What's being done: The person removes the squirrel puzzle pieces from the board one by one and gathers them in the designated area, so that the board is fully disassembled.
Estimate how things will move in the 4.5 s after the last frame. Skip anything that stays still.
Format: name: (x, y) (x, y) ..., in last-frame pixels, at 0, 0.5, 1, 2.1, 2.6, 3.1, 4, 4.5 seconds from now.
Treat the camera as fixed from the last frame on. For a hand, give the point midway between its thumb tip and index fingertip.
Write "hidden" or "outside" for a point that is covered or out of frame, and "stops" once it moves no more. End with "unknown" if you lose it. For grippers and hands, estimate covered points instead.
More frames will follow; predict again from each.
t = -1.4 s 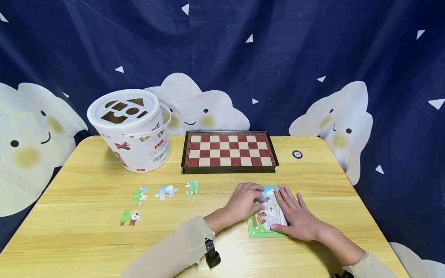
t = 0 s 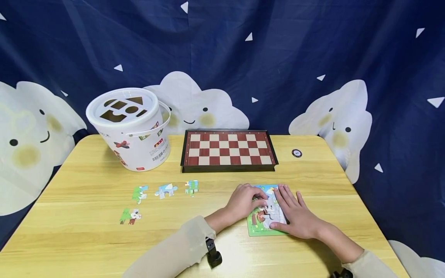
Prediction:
puzzle piece with gray squirrel face: (268, 208) (268, 206) (259, 203) (189, 203) (165, 210) stops
left hand: (266, 202) (265, 200) (253, 197) (182, 198) (160, 204) (157, 205) (246, 198) (274, 202)

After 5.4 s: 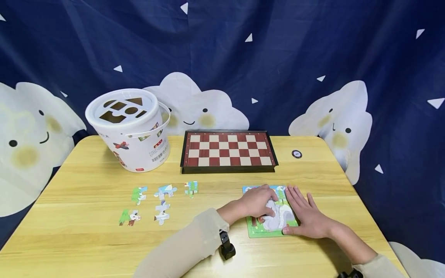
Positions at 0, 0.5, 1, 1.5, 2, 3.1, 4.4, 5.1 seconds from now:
puzzle piece with squirrel tail tip: (284, 210) (284, 208) (284, 208) (283, 206) (268, 198) (201, 207) (188, 209) (188, 209)
left hand: (275, 209) (276, 205) (278, 206) (278, 202) (263, 194) (193, 204) (198, 202) (249, 210)

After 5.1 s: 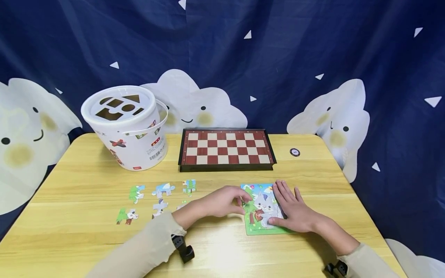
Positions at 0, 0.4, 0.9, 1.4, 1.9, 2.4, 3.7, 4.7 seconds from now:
green corner puzzle piece with trunk and acorn: (255, 221) (256, 221) (256, 220) (255, 220) (255, 220) (256, 220) (162, 223) (119, 241)
left hand: (248, 208) (255, 215) (256, 213) (255, 213) (255, 214) (256, 213) (162, 214) (120, 232)

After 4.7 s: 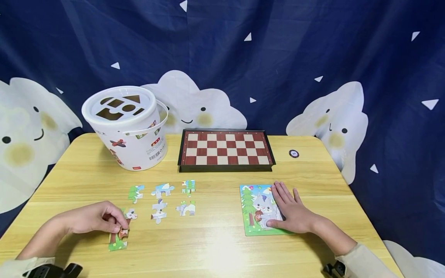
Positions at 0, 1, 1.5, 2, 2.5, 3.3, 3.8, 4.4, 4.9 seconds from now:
left hand: (119, 232) (146, 209) (207, 199) (241, 204) (263, 218) (265, 222) stops

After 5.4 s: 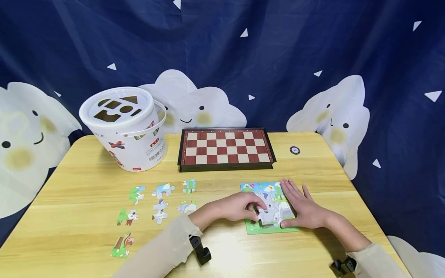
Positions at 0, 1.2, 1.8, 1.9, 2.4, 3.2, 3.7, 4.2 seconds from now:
puzzle piece with gray squirrel body: (267, 216) (179, 223) (156, 240) stops
left hand: (261, 216) (171, 222) (149, 238) (148, 238) (149, 238) (212, 206) (263, 208) (277, 213)

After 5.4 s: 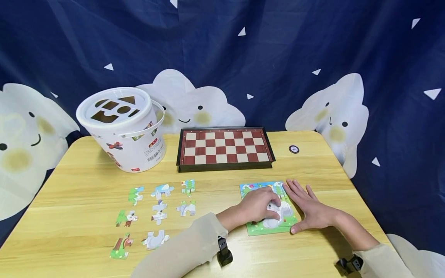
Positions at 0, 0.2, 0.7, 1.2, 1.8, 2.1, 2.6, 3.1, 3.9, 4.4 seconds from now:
green and gray corner puzzle piece: (286, 219) (286, 219) (286, 218) (285, 216) (282, 214) (277, 207) (251, 211) (210, 217) (185, 232) (185, 232)
left hand: (280, 213) (279, 213) (279, 212) (280, 209) (279, 206) (273, 202) (246, 204) (205, 212) (179, 228) (181, 229)

